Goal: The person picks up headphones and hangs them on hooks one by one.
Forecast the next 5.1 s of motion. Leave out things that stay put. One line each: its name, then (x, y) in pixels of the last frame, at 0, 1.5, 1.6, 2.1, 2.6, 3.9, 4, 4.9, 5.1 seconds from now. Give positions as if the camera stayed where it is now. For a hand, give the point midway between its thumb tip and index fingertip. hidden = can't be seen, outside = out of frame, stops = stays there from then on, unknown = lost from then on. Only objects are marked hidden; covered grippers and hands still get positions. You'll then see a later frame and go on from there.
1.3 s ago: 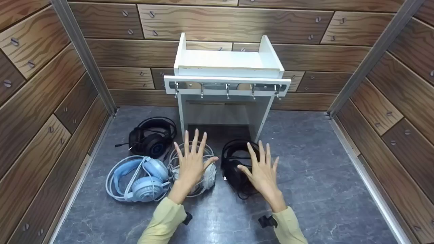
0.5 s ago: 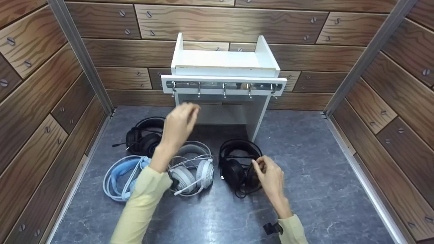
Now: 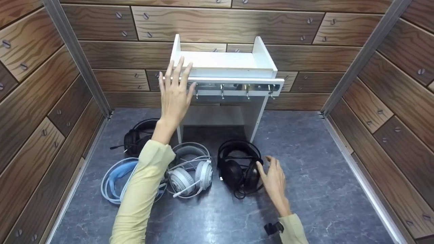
black headphones: (239, 168) (240, 168) (240, 168) (241, 169) (246, 168) (257, 156) (259, 153) (270, 134) (269, 134)
right hand: (267, 161) (265, 160) (264, 160) (268, 159) (274, 158) (288, 147) (290, 145) (301, 130) (299, 129)

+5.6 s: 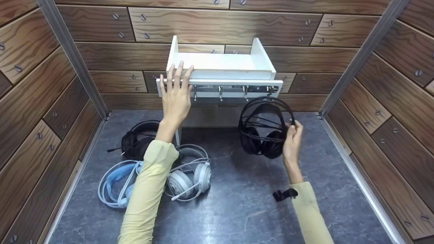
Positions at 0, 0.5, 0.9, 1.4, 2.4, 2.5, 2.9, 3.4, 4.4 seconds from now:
left hand: (199, 81) (199, 81) (200, 81) (200, 81) (200, 81) (200, 81) (201, 83) (196, 110) (181, 158)
right hand: (295, 127) (292, 124) (297, 122) (300, 109) (262, 78) stops

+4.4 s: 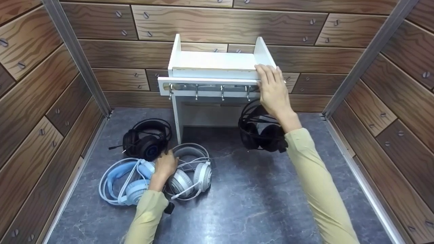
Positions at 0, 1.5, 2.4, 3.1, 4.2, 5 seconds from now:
white headphones: (190, 171) (197, 177) (208, 176) (229, 155) (246, 137) (245, 134)
left hand: (182, 157) (186, 153) (202, 148) (216, 128) (235, 111) (233, 110)

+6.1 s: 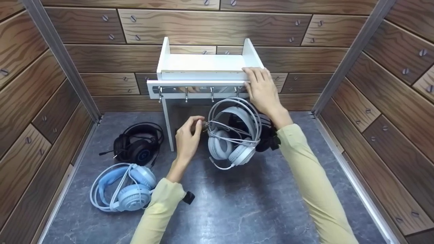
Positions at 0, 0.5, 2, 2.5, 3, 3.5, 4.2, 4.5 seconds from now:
light blue headphones: (123, 187) (123, 187) (124, 187) (126, 186) (126, 184) (128, 182) (141, 182) (147, 178)
left hand: (209, 123) (177, 132) (103, 197) (105, 199) (99, 191) (103, 180) (123, 170) (135, 162)

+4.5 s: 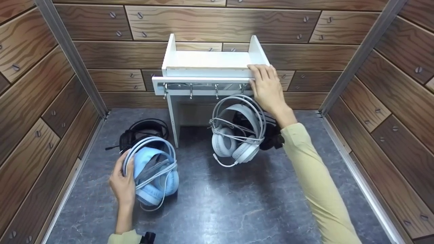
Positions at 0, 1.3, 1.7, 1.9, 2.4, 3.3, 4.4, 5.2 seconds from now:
light blue headphones: (151, 173) (195, 150) (208, 139) (211, 136) (212, 134) (209, 132) stops
left hand: (140, 157) (186, 124) (201, 110) (205, 106) (209, 106) (205, 106) (167, 122) (133, 137)

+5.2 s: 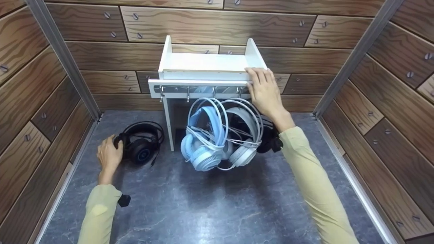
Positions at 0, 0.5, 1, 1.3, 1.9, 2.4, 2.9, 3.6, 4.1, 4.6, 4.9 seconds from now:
black headphones with blue logo: (140, 143) (139, 143) (140, 148) (141, 153) (142, 159) (145, 165) (146, 169) (145, 169) (146, 170) (154, 171) (153, 173)
left hand: (128, 140) (128, 145) (127, 151) (127, 155) (129, 163) (133, 170) (135, 173) (133, 168) (136, 171) (143, 163) (140, 162)

